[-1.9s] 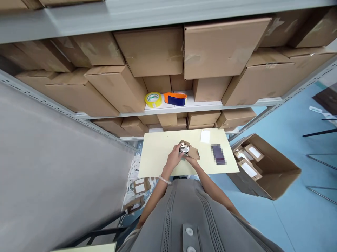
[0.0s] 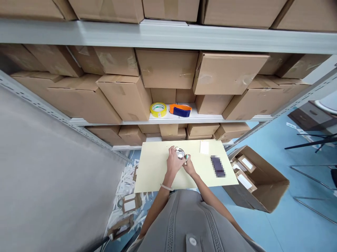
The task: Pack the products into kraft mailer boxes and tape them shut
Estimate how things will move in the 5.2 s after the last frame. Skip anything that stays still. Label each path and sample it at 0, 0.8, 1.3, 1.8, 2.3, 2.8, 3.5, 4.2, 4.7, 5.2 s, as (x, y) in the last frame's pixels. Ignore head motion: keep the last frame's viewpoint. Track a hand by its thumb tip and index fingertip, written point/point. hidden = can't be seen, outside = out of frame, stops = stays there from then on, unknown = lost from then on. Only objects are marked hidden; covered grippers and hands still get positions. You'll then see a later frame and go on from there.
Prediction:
green and white product box: (185, 159) (190, 171) stops
white bottle with silver cap: (180, 153) (180, 137) (188, 140) (190, 138) (184, 134) (190, 144) (197, 138) (186, 131) (194, 149) (203, 157)
left hand: (183, 158)/(178, 150) (164, 138)/(162, 137) (165, 139)/(171, 139) (193, 156)/(188, 142) (185, 149)/(178, 138) (185, 148)/(178, 139) (196, 149)/(188, 134) (191, 144)/(182, 131) (189, 155)/(183, 138) (206, 164)/(204, 149)
right hand: (182, 162)/(184, 157) (199, 139)/(195, 133) (199, 147)/(203, 136) (194, 144)/(183, 149) (209, 132)/(201, 129) (205, 135)/(202, 139) (203, 140)/(197, 144) (205, 131)/(198, 129) (207, 142)/(200, 142) (202, 169)/(205, 151)

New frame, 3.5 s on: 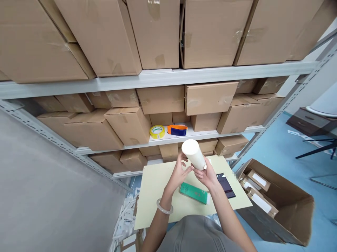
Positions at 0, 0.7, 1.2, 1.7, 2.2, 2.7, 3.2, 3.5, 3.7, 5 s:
green and white product box: (194, 193) (194, 193) (194, 193) (194, 193) (194, 193) (194, 194) (190, 177) (186, 182) (182, 186) (182, 179)
white bottle with silver cap: (194, 155) (183, 149) (193, 166) (203, 174) (225, 180) (229, 195) (213, 173) (194, 173) (188, 178) hidden
left hand: (194, 165)/(186, 152) (188, 161)/(179, 149) (189, 173)/(181, 156) (207, 181)/(202, 165) (216, 187)/(213, 165) (194, 202)/(200, 190) (190, 187)/(186, 176) unknown
right hand: (200, 157)/(196, 161) (199, 147)/(194, 146) (204, 158)/(199, 159) (203, 187)/(203, 167) (224, 179)/(231, 173) (238, 190)/(246, 192) (219, 171)/(226, 169) (196, 170)/(201, 165) (192, 173)/(194, 168) (186, 185)/(183, 182)

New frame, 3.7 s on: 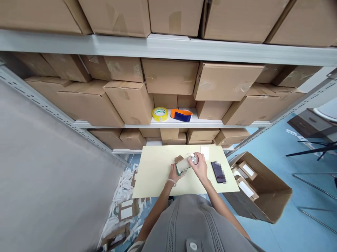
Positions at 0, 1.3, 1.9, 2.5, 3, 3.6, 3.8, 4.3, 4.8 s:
left hand: (185, 174)/(179, 164) (187, 170)/(183, 161) (188, 172)/(183, 161) (184, 168)/(181, 162) (186, 172)/(182, 161) (187, 175)/(184, 162) (183, 173)/(183, 162) (184, 169)/(184, 160) (188, 175)/(187, 160)
right hand: (191, 159)/(194, 155) (183, 168)/(180, 165) (182, 164)/(182, 167) (181, 166)/(178, 166) (186, 161)/(185, 160) (184, 166)/(181, 162) (182, 165)/(182, 160) (186, 160)/(184, 156) (186, 161)/(184, 160)

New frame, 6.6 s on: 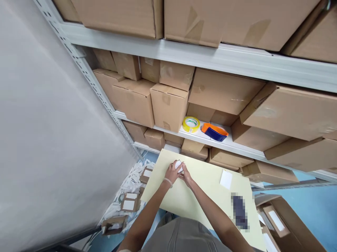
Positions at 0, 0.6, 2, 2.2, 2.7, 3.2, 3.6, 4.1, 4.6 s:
green and white product box: (179, 167) (168, 159) (168, 163) stops
left hand: (180, 172)/(183, 163) (170, 164)/(172, 154) unknown
right hand: (184, 163)/(179, 164) (172, 153)/(170, 157) outside outside unknown

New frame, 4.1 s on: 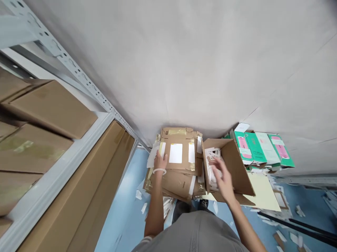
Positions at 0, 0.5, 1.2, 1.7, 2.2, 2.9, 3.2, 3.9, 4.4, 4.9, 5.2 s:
kraft mailer box with white labels: (177, 153) (183, 151) (185, 145) (185, 135) (195, 133) (234, 157) (322, 215) hidden hidden outside outside
translucent white sheet: (153, 155) (158, 152) (165, 147) (134, 157) (138, 172) (141, 178) (170, 202) hidden hidden hidden hidden
left hand: (166, 156)/(159, 151) (160, 154)/(163, 153) (162, 151)/(162, 150) (131, 172)/(129, 169) (130, 180)/(130, 177) (162, 165)/(150, 159) (242, 183)/(232, 164) outside outside outside outside
right hand: (213, 168)/(213, 158) (178, 170)/(179, 155) (185, 160)/(186, 150) (193, 153)/(193, 144) (207, 149)/(204, 145) (281, 189)/(274, 174) outside unknown

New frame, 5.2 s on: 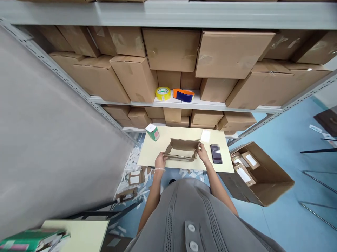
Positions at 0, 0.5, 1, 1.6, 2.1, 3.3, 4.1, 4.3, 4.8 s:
left hand: (166, 158)/(165, 154) (169, 153)/(168, 148) (168, 152)/(171, 149) (170, 152)/(171, 149) (173, 156)/(169, 156) (166, 144)/(164, 141) (174, 149)/(168, 136) (174, 148)/(174, 134) (175, 150)/(176, 143)
right hand: (199, 150)/(198, 142) (198, 152)/(195, 145) (197, 158)/(194, 150) (199, 148)/(195, 147) (198, 147)/(196, 148) (189, 144)/(190, 145) (198, 146)/(198, 146) stops

